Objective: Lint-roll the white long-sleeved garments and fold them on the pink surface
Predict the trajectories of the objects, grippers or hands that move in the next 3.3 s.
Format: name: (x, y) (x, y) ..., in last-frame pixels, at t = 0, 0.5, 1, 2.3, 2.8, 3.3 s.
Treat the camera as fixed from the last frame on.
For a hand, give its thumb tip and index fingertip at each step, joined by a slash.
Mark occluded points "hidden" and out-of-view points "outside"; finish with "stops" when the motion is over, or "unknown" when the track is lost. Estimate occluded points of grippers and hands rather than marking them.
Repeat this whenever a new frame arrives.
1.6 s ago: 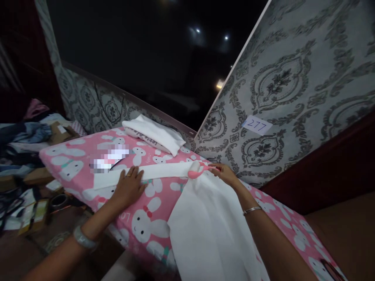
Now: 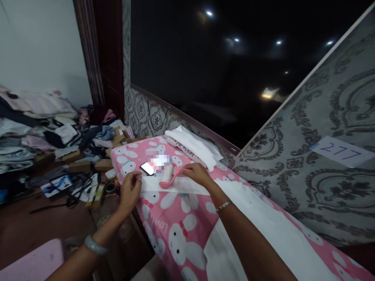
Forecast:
pink lint roller: (169, 175) (165, 184) (180, 190) (145, 177) (230, 190) hidden
smartphone with lit screen: (155, 165) (155, 164) (158, 163) (157, 156) stops
left hand: (140, 177)/(141, 174) (143, 173)/(140, 163) (152, 174)/(150, 157) (138, 153)/(138, 148) (141, 155)/(143, 151) (158, 178)/(161, 172)
right hand: (182, 170)/(182, 172) (177, 179)/(178, 179) (192, 186)/(191, 189) (158, 177)/(160, 174) (241, 189)/(240, 192) unknown

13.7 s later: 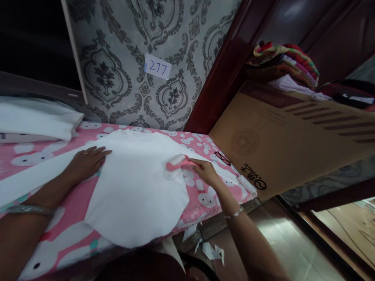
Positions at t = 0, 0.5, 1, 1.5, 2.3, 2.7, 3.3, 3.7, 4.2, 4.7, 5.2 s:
pink lint roller: (178, 163) (198, 191) (185, 196) (156, 187) (152, 180) (91, 203) (116, 201) (158, 189) (110, 230) (109, 234) (152, 167)
right hand: (193, 168)/(187, 160) (210, 190)/(203, 182) (203, 204)/(195, 194) (174, 197)/(168, 185) (165, 176)/(164, 175) (110, 191)/(107, 189) (132, 193)/(129, 192) (168, 183)/(166, 182) (134, 215)/(128, 211) (136, 224)/(130, 220) (162, 164)/(162, 161)

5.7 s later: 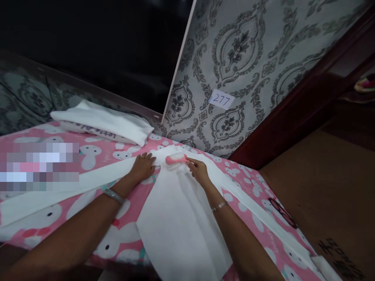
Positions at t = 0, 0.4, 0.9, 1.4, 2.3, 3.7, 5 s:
pink lint roller: (178, 159) (176, 171) (186, 164) (175, 139) (198, 152) (216, 152) (224, 219)
left hand: (153, 166)/(156, 159) (151, 164)/(155, 159) (158, 165)/(162, 160) (159, 172)/(164, 166) (161, 170)/(164, 165) stops
right hand: (186, 163)/(185, 160) (186, 172)/(184, 168) (194, 166)/(193, 162) (182, 141)/(181, 140) (204, 160)/(204, 153) (218, 159)/(218, 154) (245, 246)/(237, 225)

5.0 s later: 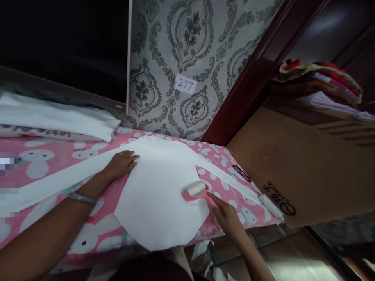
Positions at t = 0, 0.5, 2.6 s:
pink lint roller: (196, 190) (185, 171) (163, 173)
left hand: (136, 163)/(138, 157) (147, 165)/(149, 166) (151, 176)/(154, 168)
right hand: (212, 204)/(207, 191) (194, 185)/(197, 173) (217, 193)/(212, 190)

